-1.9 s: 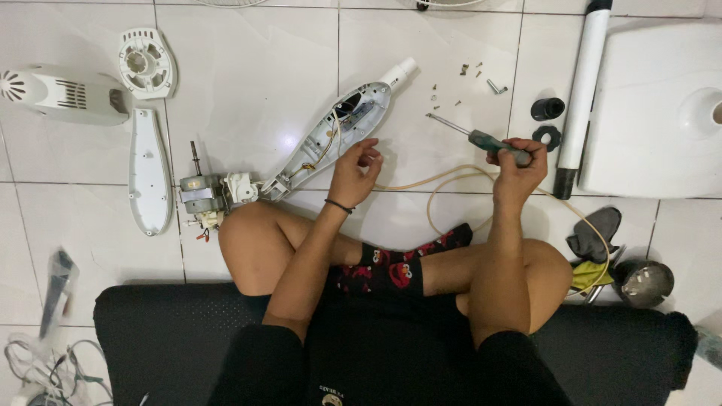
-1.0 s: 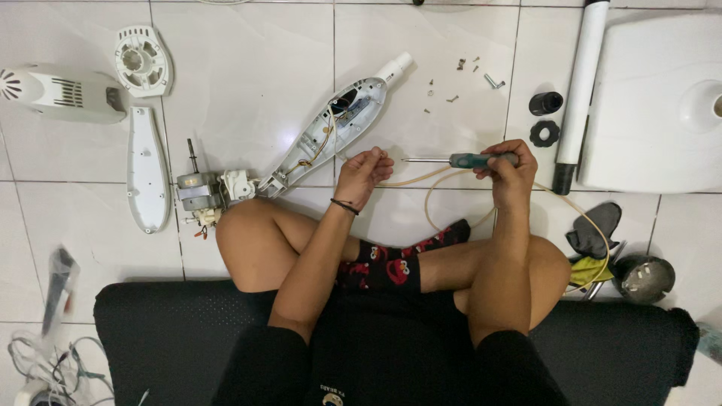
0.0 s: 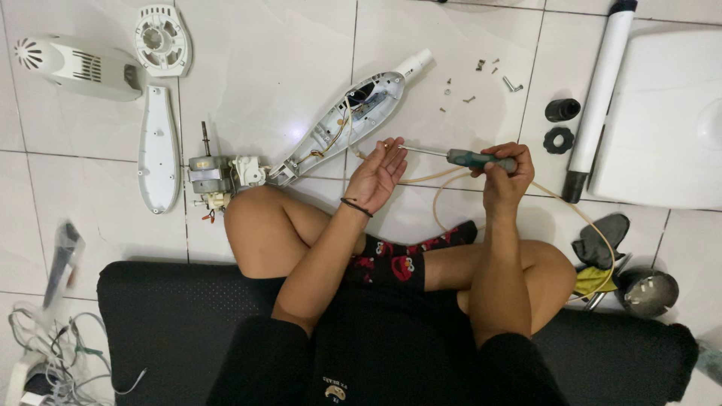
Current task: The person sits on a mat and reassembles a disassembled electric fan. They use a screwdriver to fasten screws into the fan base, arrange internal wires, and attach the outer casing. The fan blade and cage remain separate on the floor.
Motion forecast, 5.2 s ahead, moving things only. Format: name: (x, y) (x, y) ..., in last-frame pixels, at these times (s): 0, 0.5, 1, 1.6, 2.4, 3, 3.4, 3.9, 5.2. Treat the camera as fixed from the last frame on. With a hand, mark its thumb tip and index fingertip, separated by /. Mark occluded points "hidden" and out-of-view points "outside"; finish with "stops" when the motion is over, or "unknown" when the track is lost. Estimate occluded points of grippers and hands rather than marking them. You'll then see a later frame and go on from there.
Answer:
green-handled screwdriver: (458, 157) (455, 159) (454, 160) (443, 168) (431, 158) (363, 156) (358, 150) (356, 145) (344, 146)
white fan neck housing with motor: (328, 132) (328, 132) (328, 132) (328, 132) (309, 141) (312, 135) (312, 127) (317, 127) (315, 135)
small metal screw: (400, 147) (394, 147) (393, 150) (388, 156) (387, 124) (329, 130) hidden hidden hidden
left hand: (377, 145)/(391, 143) (383, 149)/(393, 141) (384, 149)/(394, 143) (381, 158)/(392, 152) (328, 164)/(301, 114) (326, 147)/(308, 110) (327, 142)/(298, 107) (327, 145)/(301, 108) (325, 146)/(307, 110)
right hand: (489, 163)/(500, 154) (484, 164)/(496, 158) (484, 164)/(497, 158) (472, 178)/(472, 164) (450, 178)/(461, 171) (373, 173)/(388, 163) (367, 172)/(383, 158) (362, 165)/(376, 153) (354, 171)/(361, 150)

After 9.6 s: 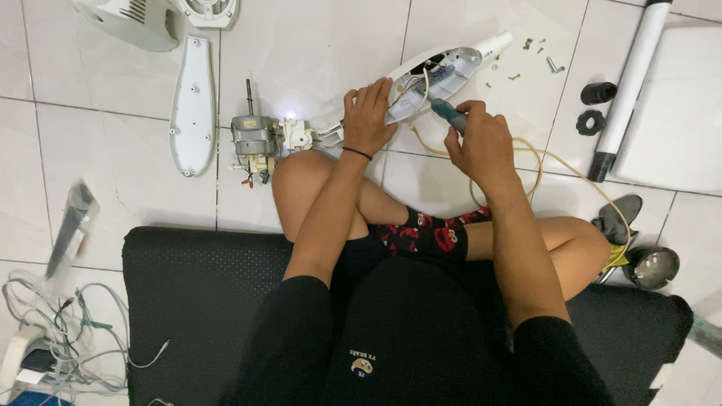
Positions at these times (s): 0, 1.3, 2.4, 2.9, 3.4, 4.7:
green-handled screwdriver: (442, 108) (444, 106) (442, 110) (498, 106) (492, 102) (484, 101)
right hand: (453, 130)/(464, 110) (451, 123)/(460, 100) (448, 128)/(455, 111) (508, 124)/(519, 110) (499, 123)/(510, 108) (506, 122)/(492, 112)

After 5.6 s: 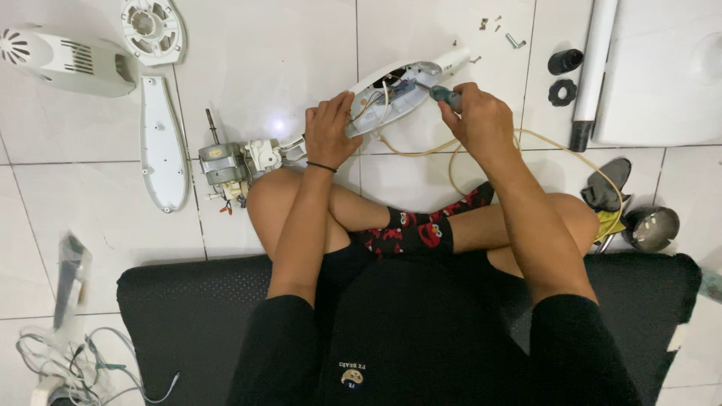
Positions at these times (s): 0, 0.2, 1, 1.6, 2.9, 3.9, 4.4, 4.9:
right hand: (442, 103)/(458, 90) (451, 116)/(442, 99) (442, 117)/(450, 107) (447, 119)/(441, 102) (443, 114)/(453, 103) (439, 113)/(443, 94) (446, 119)/(440, 109) (441, 113)/(438, 98)

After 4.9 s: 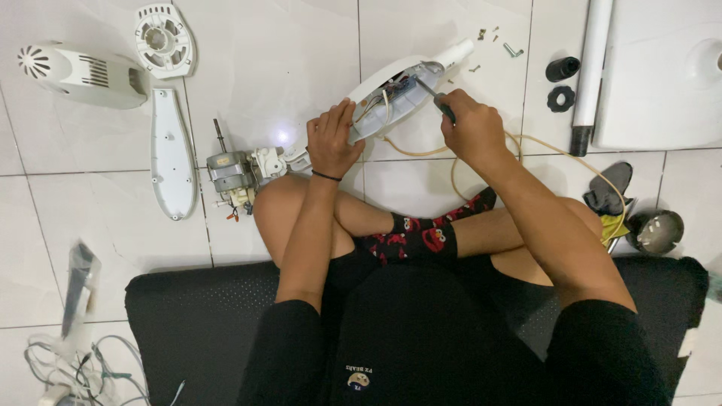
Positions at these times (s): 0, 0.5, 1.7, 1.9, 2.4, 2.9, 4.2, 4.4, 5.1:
green-handled screwdriver: (440, 101) (487, 141) (492, 132) (475, 126) stops
white fan neck housing with motor: (347, 122) (348, 128) (325, 121) stops
beige power cord: (443, 149) (443, 149) (443, 149) (443, 149) (443, 149) (457, 151) (486, 63) (495, 78) (469, 30)
left hand: (357, 138)/(352, 101) (357, 137)/(352, 98) (261, 261)/(236, 251) (279, 230)/(260, 217) (358, 155)/(360, 122) (381, 186)/(393, 161) (355, 138)/(355, 129) (368, 122)/(366, 113) (390, 92)/(388, 91)
right hand: (445, 117)/(441, 102) (496, 152)/(503, 138) (496, 142)/(496, 123) (426, 167)/(424, 148) (420, 184)/(417, 170) (428, 179)/(427, 173) (516, 63)/(519, 64) (531, 88)/(536, 80) (416, 92)/(416, 72)

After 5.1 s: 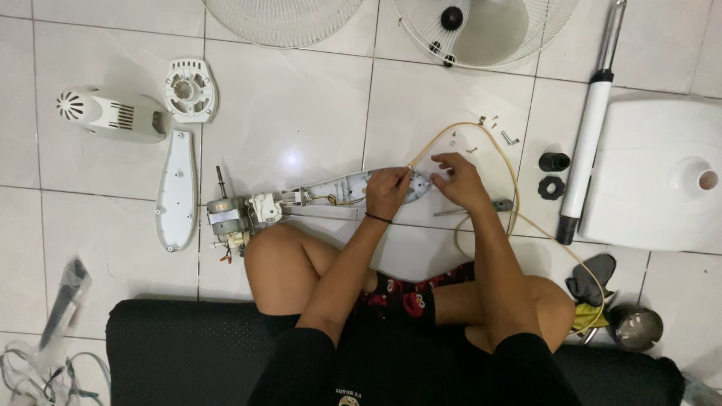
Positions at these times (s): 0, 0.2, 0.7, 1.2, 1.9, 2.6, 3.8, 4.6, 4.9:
beige power cord: (485, 129) (489, 143) (510, 166) (512, 165) (511, 166) (512, 166) (518, 171) stops
left hand: (408, 175)/(406, 174) (408, 188)/(406, 185) (417, 221)/(417, 217) (415, 215)/(417, 210) (420, 218)/(418, 215) (418, 220)/(416, 220) (419, 221)/(415, 221) (370, 215)/(368, 210) (374, 208)/(374, 203)
right hand: (431, 177)/(433, 158) (431, 210)/(437, 191) (441, 238)/(442, 210) (434, 235)/(438, 211) (431, 199)/(432, 202) (423, 205)/(425, 204) (426, 209)/(427, 201) (395, 220)/(400, 212) (395, 213)/(401, 208)

